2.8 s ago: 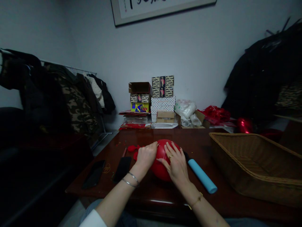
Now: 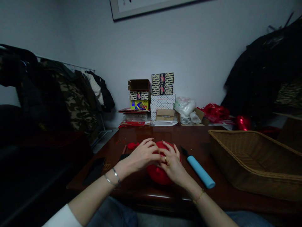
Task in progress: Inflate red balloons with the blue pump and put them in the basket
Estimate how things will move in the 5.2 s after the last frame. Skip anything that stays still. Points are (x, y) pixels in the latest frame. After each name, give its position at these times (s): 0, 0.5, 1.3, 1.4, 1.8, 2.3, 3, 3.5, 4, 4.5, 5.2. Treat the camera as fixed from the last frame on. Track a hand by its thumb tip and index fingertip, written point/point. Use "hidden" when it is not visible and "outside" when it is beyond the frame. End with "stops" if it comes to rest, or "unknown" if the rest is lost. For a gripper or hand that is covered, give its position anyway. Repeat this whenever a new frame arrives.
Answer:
inflated red balloon: (163, 165) (160, 171) (157, 182) (157, 183) (157, 177) (158, 175) (159, 176) (159, 179) stops
left hand: (159, 161)/(162, 162) (157, 162)/(156, 162) (150, 155)/(156, 161) (153, 155)/(158, 155) (158, 162)/(158, 153) (157, 159)/(159, 158) (160, 162)/(166, 161) (159, 162)/(165, 162) (154, 158)/(158, 162) (152, 157)/(156, 157) (155, 159)/(156, 157)
right hand: (159, 162)/(155, 165) (160, 167)/(155, 170) (160, 159)/(157, 159) (159, 159)/(156, 159) (159, 160)/(155, 158) (159, 164)/(153, 159) (160, 161)/(156, 159) (161, 161)/(158, 158) (162, 159)/(160, 159) (159, 166)/(156, 169) (160, 154)/(158, 148)

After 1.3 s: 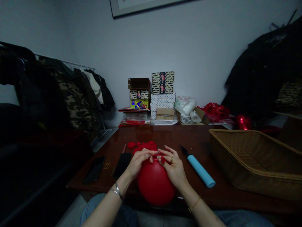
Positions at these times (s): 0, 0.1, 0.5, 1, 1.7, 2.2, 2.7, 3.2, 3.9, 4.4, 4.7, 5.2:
inflated red balloon: (157, 182) (157, 182) (157, 176) (158, 174) (159, 176) (159, 178) (158, 179) (159, 179) (160, 178) (160, 177) (158, 174) (158, 170)
left hand: (150, 154)/(156, 160) (153, 154)/(158, 154) (158, 161)/(158, 152) (157, 159)/(159, 158) (160, 162)/(166, 160) (159, 161)/(165, 161) (154, 157)/(158, 162) (152, 156)/(156, 156) (155, 158)/(156, 156) (154, 159)/(156, 158) (154, 157)/(155, 152) (155, 156)/(154, 151)
right hand: (160, 158)/(157, 159) (160, 158)/(156, 159) (159, 159)/(155, 158) (159, 163)/(153, 158) (160, 160)/(156, 159) (161, 161)/(158, 158) (162, 159)/(160, 158) (159, 165)/(156, 168) (160, 153)/(158, 147) (154, 156)/(153, 149) (158, 154)/(157, 149) (156, 159)/(154, 158)

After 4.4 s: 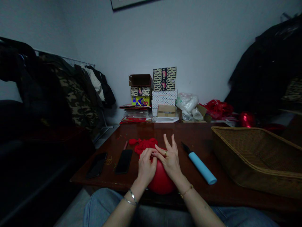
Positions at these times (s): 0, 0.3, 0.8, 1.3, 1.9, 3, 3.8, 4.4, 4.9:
inflated red balloon: (161, 173) (159, 171) (159, 167) stops
left hand: (155, 156)/(158, 155) (156, 154)/(156, 149) (156, 153)/(156, 148) (153, 159)/(156, 154) (153, 158)/(155, 157) (154, 161)/(156, 149) (155, 154)/(158, 149) (155, 154)/(159, 150) (153, 153)/(157, 149)
right hand: (156, 153)/(155, 146) (160, 151)/(158, 146) (157, 156)/(155, 155) (158, 156)/(157, 157) (158, 157)/(156, 160) (158, 156)/(156, 156) (159, 155)/(157, 157) (156, 157)/(156, 157) (163, 150)/(161, 153)

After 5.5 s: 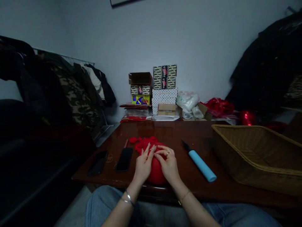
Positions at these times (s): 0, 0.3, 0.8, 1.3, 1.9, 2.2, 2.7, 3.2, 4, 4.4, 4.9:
inflated red balloon: (157, 165) (157, 165) (166, 150) (176, 142) (198, 135) (213, 133) (236, 127) (259, 129) (259, 152) stops
left hand: (153, 152)/(157, 146) (156, 152)/(159, 143) (163, 148)/(167, 139) (171, 145)/(176, 136) (196, 143)/(202, 134) (210, 139)/(218, 131) (235, 133)/(243, 124) (260, 133)/(264, 124) (243, 129)/(236, 122) (225, 134)/(219, 126) (194, 139)/(190, 132)
right hand: (157, 154)/(156, 153) (156, 157)/(154, 150) (165, 153)/(169, 140) (173, 153)/(184, 134) (197, 148)/(211, 130) (211, 145)/(229, 127) (233, 139)/(258, 121) (254, 140)/(284, 123) (252, 145)/(278, 130) (235, 143)/(255, 129) (202, 147)/(210, 134)

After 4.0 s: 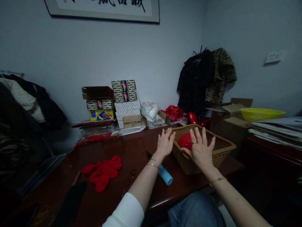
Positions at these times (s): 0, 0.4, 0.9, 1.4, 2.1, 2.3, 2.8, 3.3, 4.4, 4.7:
deflated red balloon: (102, 185) (102, 185) (102, 185) (102, 185) (102, 185) (96, 190) (111, 187) (113, 186) (116, 181) (117, 181)
left hand: (175, 134)/(173, 128) (166, 140)/(163, 133) (146, 151)/(145, 144) (127, 165)/(124, 158) (113, 177)/(114, 174) (112, 176)/(114, 173) (111, 192)/(117, 189) (114, 175)/(108, 181) (114, 183)/(117, 178) (118, 176)/(115, 178)
right hand: (183, 145)/(192, 130) (173, 147)/(180, 132) (153, 157)/(156, 144) (138, 171)/(139, 157) (143, 179)/(145, 164) (145, 175)/(146, 162) (154, 172)/(155, 162) (156, 173)/(156, 162) stops

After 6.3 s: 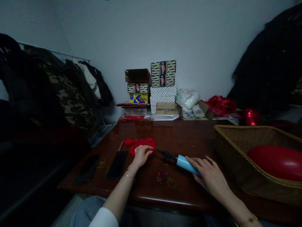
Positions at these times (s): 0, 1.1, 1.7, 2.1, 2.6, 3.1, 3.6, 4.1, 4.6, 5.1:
blue hand pump: (191, 166) (186, 167) (185, 169) (184, 169) (182, 165) (172, 168) (166, 171) (165, 172) (165, 172) (170, 178)
deflated red balloon: (142, 153) (138, 154) (137, 154) (136, 154) (140, 152) (139, 157) (139, 154) (138, 152) (139, 147) (133, 143)
left hand: (152, 151)/(153, 149) (157, 161)/(158, 157) (156, 162)/(156, 158) (159, 163)/(159, 157) (152, 152)/(153, 158) (147, 145)/(150, 144) (145, 144)/(148, 146) (143, 142)/(149, 147) (147, 142)/(150, 148) (138, 138)/(142, 141)
right hand: (197, 172)/(186, 158) (195, 171)/(181, 158) (193, 175)/(181, 159) (190, 174)/(179, 159) (189, 169)/(180, 154) (178, 174)/(171, 158) (172, 178)/(169, 160) (169, 182)/(167, 164) (169, 182)/(167, 164) (178, 187)/(174, 171)

